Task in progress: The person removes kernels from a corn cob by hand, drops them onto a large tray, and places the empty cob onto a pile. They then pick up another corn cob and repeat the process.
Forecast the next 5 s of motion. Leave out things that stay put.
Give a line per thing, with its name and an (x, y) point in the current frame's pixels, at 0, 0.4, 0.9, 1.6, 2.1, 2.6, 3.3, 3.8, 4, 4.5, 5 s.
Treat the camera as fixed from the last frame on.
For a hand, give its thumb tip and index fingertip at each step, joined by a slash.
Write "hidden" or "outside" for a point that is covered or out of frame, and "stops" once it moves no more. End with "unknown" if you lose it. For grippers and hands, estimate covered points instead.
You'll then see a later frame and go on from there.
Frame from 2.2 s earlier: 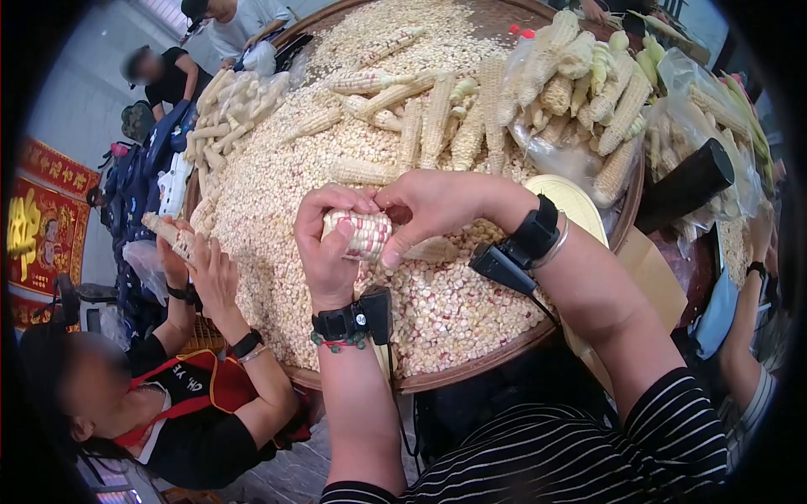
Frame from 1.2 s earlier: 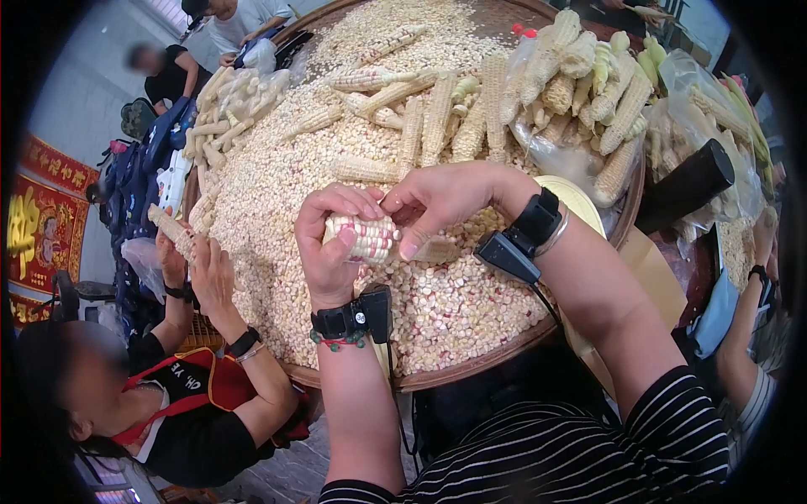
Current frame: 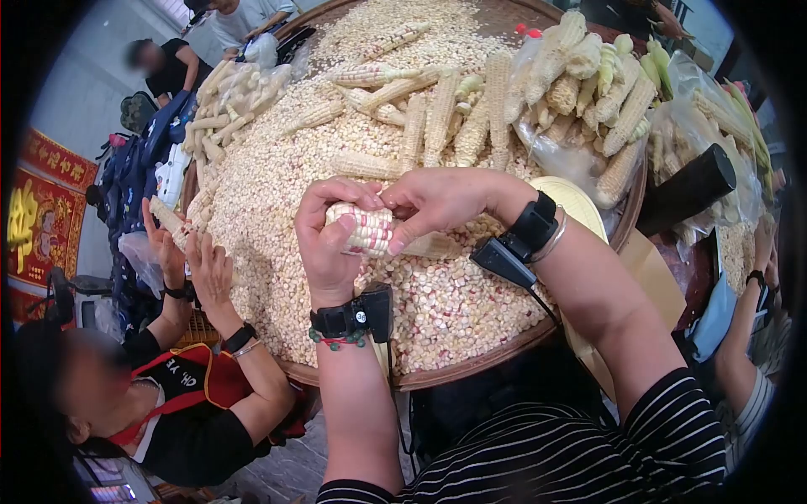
white and pink corn cob: (385, 236) (381, 230) (386, 234) (386, 234) (380, 225) (376, 219) stops
left hand: (351, 217)/(356, 197) (350, 212)/(355, 190) (348, 215)/(354, 191) (347, 210)/(353, 187) (341, 196)/(347, 182) (340, 192)/(347, 182) (338, 186)/(344, 179) stops
right hand: (395, 256)/(392, 237) (379, 255)/(385, 230) (393, 255)/(391, 230) (395, 247)/(385, 231) (375, 259)/(379, 220) (363, 260)/(375, 217) (369, 256)/(374, 210) (381, 248)/(379, 205) (378, 256)/(374, 206) (379, 248)/(376, 209) (374, 250)/(377, 214)

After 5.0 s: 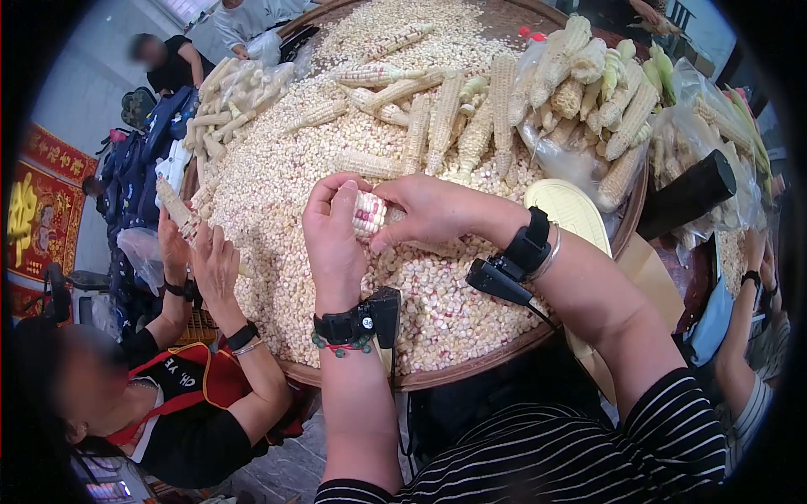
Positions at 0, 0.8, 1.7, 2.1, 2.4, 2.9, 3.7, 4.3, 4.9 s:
white and pink corn cob: (382, 218) (391, 223) (395, 226) (393, 228) (392, 221) (398, 228) (404, 233) (394, 230) (395, 226)
left hand: (345, 183)/(351, 177) (357, 193)/(358, 176) (365, 203)/(366, 180) (360, 203)/(363, 180) (359, 202)/(363, 179) (358, 204)/(361, 177) (353, 206)/(358, 181) (349, 194)/(351, 177) (351, 196)/(356, 177)
right hand: (378, 250)/(380, 214) (386, 253)/(386, 214) (383, 251)/(378, 211) (399, 253)/(385, 215) (375, 251)/(380, 209) (401, 258)/(381, 213) (394, 252)/(370, 216) (372, 247)/(371, 211) (380, 243)/(373, 205)

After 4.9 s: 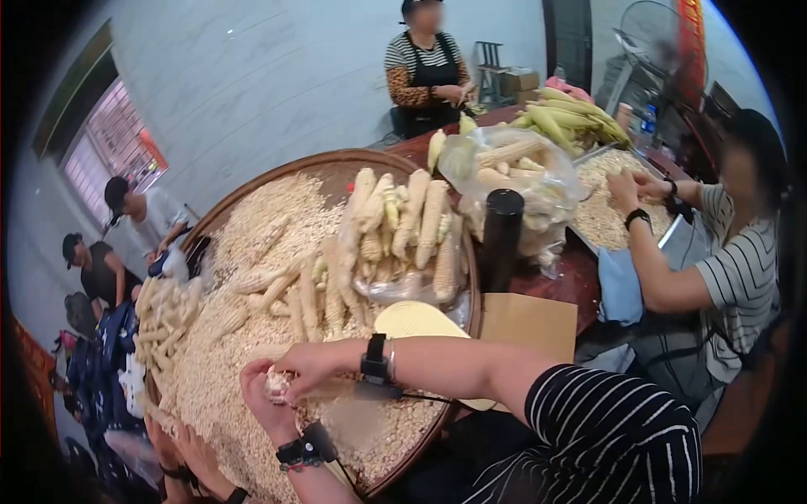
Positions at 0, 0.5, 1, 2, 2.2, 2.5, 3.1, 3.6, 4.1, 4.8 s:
right hand: (292, 399)/(281, 378) (288, 402)/(284, 383) (291, 400)/(282, 377) (287, 395)/(277, 374) (289, 392)/(277, 373) (290, 389)/(276, 367) (277, 382)/(285, 375) (278, 381)/(277, 374) (281, 380)/(284, 378) (287, 381)/(282, 376)

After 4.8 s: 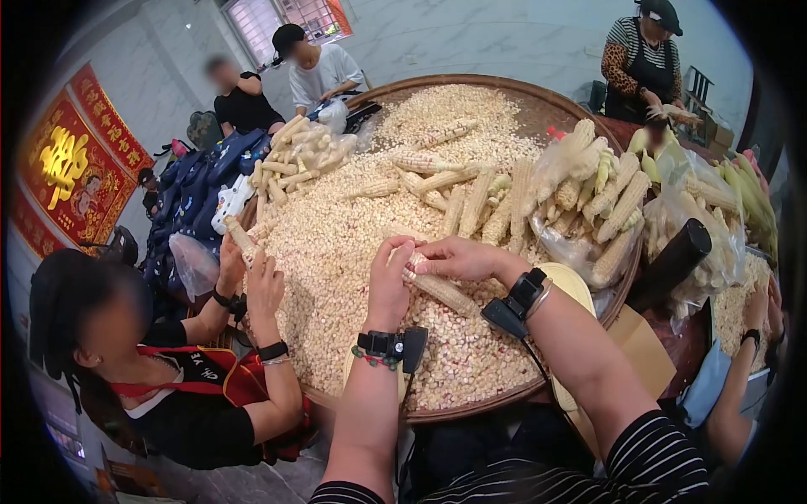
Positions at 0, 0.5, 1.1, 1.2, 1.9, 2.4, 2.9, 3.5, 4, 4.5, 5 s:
white and pink corn cob: (438, 287) (437, 286) (441, 289) (441, 288) (427, 254) (441, 280) (439, 281) (446, 274) stops
left hand: (408, 245)/(412, 241) (409, 244)/(413, 242) (408, 243)/(411, 239) (408, 243)/(411, 238) (397, 236)/(414, 225) (441, 248)/(439, 241) (434, 247)/(443, 251) (439, 251)/(447, 241) (430, 251)/(439, 244) (431, 245)/(450, 246) (436, 249)/(445, 235)
right hand: (418, 272)/(411, 264) (410, 264)/(409, 263) (418, 272)/(407, 259) (421, 275)/(411, 258) (424, 219)/(411, 220) (430, 211)/(427, 223) (432, 211)/(425, 223) (439, 205)/(432, 210) (444, 205)/(433, 211) (442, 214)/(431, 220) (448, 206)/(439, 215)

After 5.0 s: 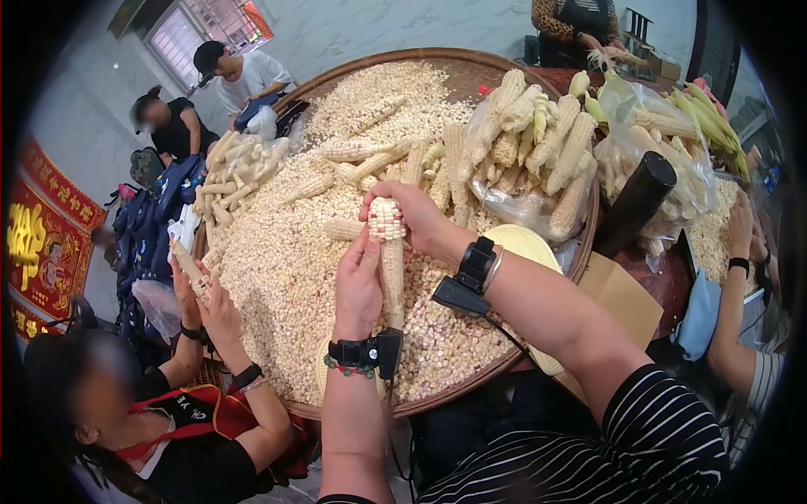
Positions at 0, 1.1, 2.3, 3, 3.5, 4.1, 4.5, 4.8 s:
left hand: (372, 239)/(381, 221) (380, 241)/(397, 237) (382, 242)/(397, 241) (384, 237)/(395, 238) (361, 233)/(390, 229) (374, 238)/(394, 240) stops

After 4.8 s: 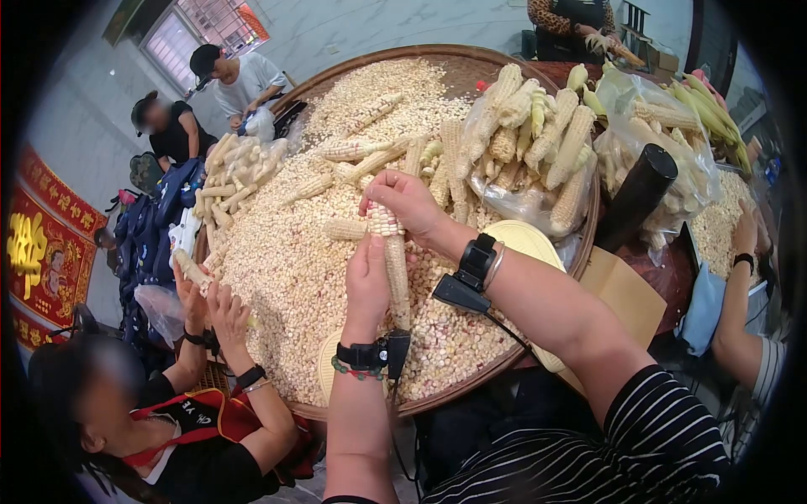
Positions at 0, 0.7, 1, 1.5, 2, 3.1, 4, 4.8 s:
left hand: (376, 235)/(398, 235) (370, 236)/(390, 241) (368, 239)/(387, 241) (349, 233)/(385, 234) (356, 236)/(386, 239) (351, 234)/(385, 237) (363, 232)/(390, 241) (362, 235)/(391, 243)
right hand: (366, 191)/(368, 196) (360, 202)/(361, 207) (359, 204)/(361, 206) (360, 210)/(361, 212) (358, 213)/(357, 215) (361, 210)/(361, 217) (363, 212)/(361, 223) (370, 208)/(364, 219)

